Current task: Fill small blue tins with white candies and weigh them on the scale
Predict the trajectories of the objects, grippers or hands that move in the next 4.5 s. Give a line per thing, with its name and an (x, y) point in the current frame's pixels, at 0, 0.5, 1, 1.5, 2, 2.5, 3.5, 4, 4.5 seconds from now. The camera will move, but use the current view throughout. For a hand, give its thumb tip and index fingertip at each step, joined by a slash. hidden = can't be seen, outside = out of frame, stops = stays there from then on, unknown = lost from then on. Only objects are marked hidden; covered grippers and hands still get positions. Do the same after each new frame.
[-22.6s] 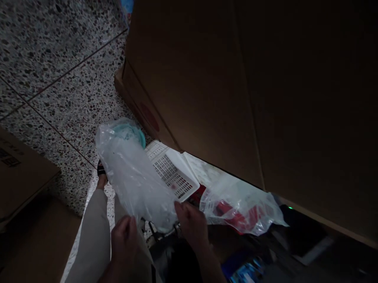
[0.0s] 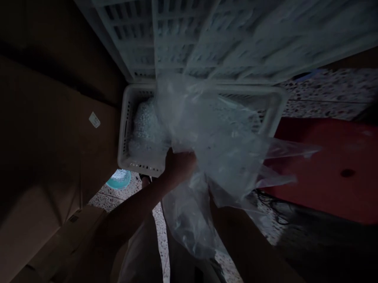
large clear plastic candy bag: hidden hidden (184, 136) (205, 176) stops
yellow bowl with white interior: hidden hidden (190, 162) (200, 199) (121, 254) (123, 194) (118, 184) (135, 206) outside

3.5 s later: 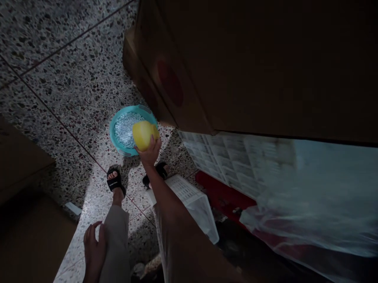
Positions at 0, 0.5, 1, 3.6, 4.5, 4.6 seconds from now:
large clear plastic candy bag: (319, 197) (319, 197) (319, 197) outside outside outside
yellow bowl with white interior: (145, 135) (225, 186) outside (344, 126) outside outside
left hand: (103, 226)/(102, 224) (102, 221)/(100, 218) (327, 233)/(275, 203) outside outside unknown

